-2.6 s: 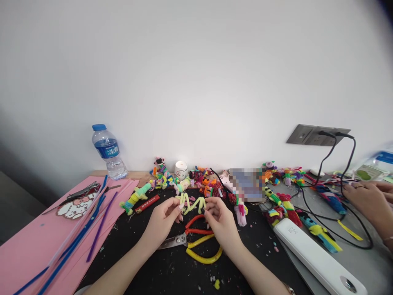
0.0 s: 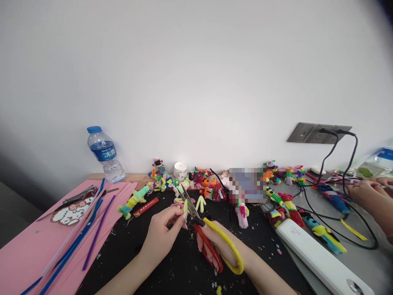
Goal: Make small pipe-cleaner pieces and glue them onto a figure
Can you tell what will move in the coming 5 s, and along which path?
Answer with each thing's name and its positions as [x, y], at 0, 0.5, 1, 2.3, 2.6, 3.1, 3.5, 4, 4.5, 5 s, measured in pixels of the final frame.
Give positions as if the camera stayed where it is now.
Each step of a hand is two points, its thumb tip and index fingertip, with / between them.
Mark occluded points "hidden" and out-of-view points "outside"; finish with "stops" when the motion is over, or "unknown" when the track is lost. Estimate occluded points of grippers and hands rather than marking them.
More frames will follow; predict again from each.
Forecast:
red and yellow scissors: [202, 224] [200, 227] [208, 215] [219, 206] [219, 207] [209, 215] [202, 226] [203, 226] [203, 224] [201, 223]
light green zigzag pipe cleaner: [189, 204] [189, 208] [187, 210] [183, 207] [184, 206] [180, 201] [175, 198] [175, 197] [178, 201] [178, 201]
left hand: [185, 216]/[187, 223] [189, 215]/[188, 225] [181, 212]/[178, 217] [179, 210]/[180, 215] [178, 208]/[179, 212] [176, 204]/[173, 204] [172, 199]/[170, 201] [171, 198]/[169, 201] [177, 204]/[175, 209] [178, 205]/[175, 211]
right hand: [202, 221]/[201, 250] [200, 215]/[200, 250] [210, 202]/[208, 234] [217, 204]/[213, 221] [215, 203]/[213, 221] [212, 217]/[200, 230] [204, 213]/[202, 253] [206, 214]/[206, 253] [206, 211]/[204, 249] [203, 211]/[205, 244]

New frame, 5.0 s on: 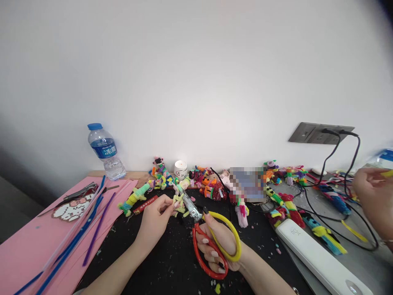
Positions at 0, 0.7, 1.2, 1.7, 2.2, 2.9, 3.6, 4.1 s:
red and yellow scissors: [201, 221] [206, 218] [209, 213] [210, 213] [203, 223] stops
left hand: [179, 203]/[175, 209] [176, 201]/[174, 205] [179, 206]/[180, 204] [179, 205]/[182, 207] [171, 195]/[171, 193] [175, 200]/[177, 204] stops
right hand: [203, 209]/[205, 242] [207, 207]/[209, 236] [213, 199]/[211, 230] [213, 199]/[211, 229] [212, 204]/[201, 248] [211, 202]/[206, 241] [207, 207]/[205, 246] [213, 205]/[205, 243]

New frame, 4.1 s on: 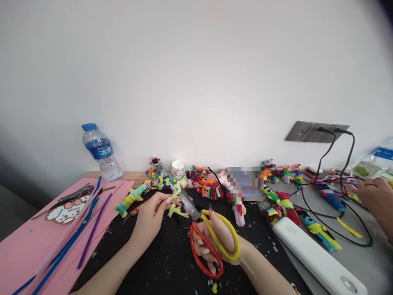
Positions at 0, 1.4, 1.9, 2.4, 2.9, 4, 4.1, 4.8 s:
red and yellow scissors: [199, 220] [200, 220] [209, 208] [213, 210] [193, 229] [184, 246] stops
bunch of short light green pipe-cleaner pieces: hidden hidden [176, 205] [176, 205] [176, 205] [175, 204] [173, 202] [158, 194]
left hand: [171, 199]/[172, 202] [173, 199]/[172, 203] [171, 200]/[176, 200] [171, 203]/[173, 203] [168, 200]/[171, 201] [168, 204]/[171, 203] [167, 202]/[170, 201] [158, 194]/[160, 189]
right hand: [209, 204]/[201, 243] [201, 208]/[205, 240] [211, 198]/[209, 225] [208, 204]/[211, 221] [202, 236]/[198, 230] [196, 252]/[190, 240] stops

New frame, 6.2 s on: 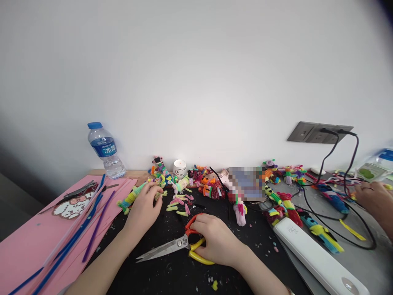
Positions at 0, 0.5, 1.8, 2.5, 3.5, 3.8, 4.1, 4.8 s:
purple pipe cleaner: [98, 225] [98, 225] [98, 225] hidden [127, 173] [157, 192] [192, 216] [206, 223]
left hand: [161, 194]/[164, 193] [178, 209]/[182, 211] [166, 194]/[171, 192] [126, 191]/[128, 183] [126, 177]/[124, 175] [141, 177]/[140, 179] [176, 195]/[173, 198] [189, 208]/[190, 218]
right hand: [196, 248]/[191, 236] [196, 247]/[191, 236] [196, 247]/[190, 236] [197, 247]/[191, 237] [193, 251]/[187, 237] [197, 227]/[191, 224] [194, 227]/[195, 230] [200, 219]/[205, 235]

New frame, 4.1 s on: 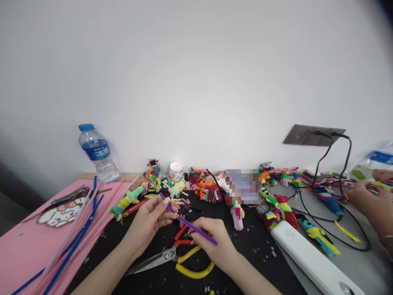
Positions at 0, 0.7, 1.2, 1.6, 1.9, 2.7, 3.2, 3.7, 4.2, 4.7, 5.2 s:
purple pipe cleaner: [188, 223] [202, 231] [200, 228] [198, 224] [200, 228] [203, 222] [205, 219] [203, 220] [204, 227] [205, 233] [205, 235]
short light green pipe-cleaner piece: hidden hidden hidden hidden hidden hidden [176, 206] [179, 212] [176, 214] [179, 216] [181, 218]
left hand: [172, 200]/[168, 204] [185, 214]/[185, 224] [187, 217]/[186, 227] [190, 223]/[185, 235] [193, 235]/[187, 245] [155, 205]/[155, 209] [180, 211]/[180, 208] [184, 217]/[186, 215] [186, 217]/[185, 225] [188, 222]/[186, 232] [190, 221]/[185, 235]
right hand: [190, 234]/[190, 238] [196, 225]/[201, 242] [193, 226]/[198, 238] [198, 218]/[200, 237] [200, 218]/[206, 238] [204, 215]/[207, 233] [206, 212]/[204, 235] [204, 213]/[200, 235] [193, 227]/[193, 238] [193, 232]/[190, 250] [194, 235]/[196, 252]

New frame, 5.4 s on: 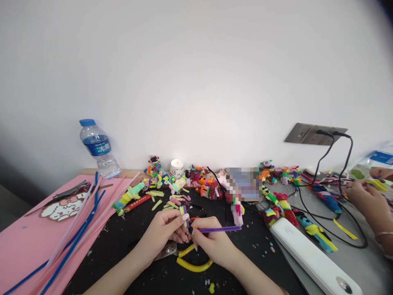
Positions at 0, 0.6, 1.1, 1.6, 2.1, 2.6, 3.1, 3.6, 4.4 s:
purple pipe cleaner: [206, 230] [206, 231] [205, 221] [205, 225] [201, 220] [210, 211] [206, 218] [207, 222] [214, 214]
short light green pipe-cleaner piece: [182, 213] [181, 214] [180, 215] [187, 231] [186, 233] hidden hidden hidden hidden
left hand: [191, 217]/[187, 230] [191, 222]/[185, 232] [192, 222]/[183, 231] [197, 245]/[190, 249] [194, 244]/[186, 253] [181, 212]/[167, 228] [188, 231]/[186, 239] [188, 229]/[187, 239] [167, 221]/[167, 224]
right hand: [195, 231]/[198, 247] [194, 231]/[196, 246] [194, 220]/[196, 239] [193, 223]/[199, 242] [193, 225]/[198, 242] [202, 211]/[206, 226] [194, 220]/[197, 238] [194, 222]/[199, 238] [203, 212]/[204, 228]

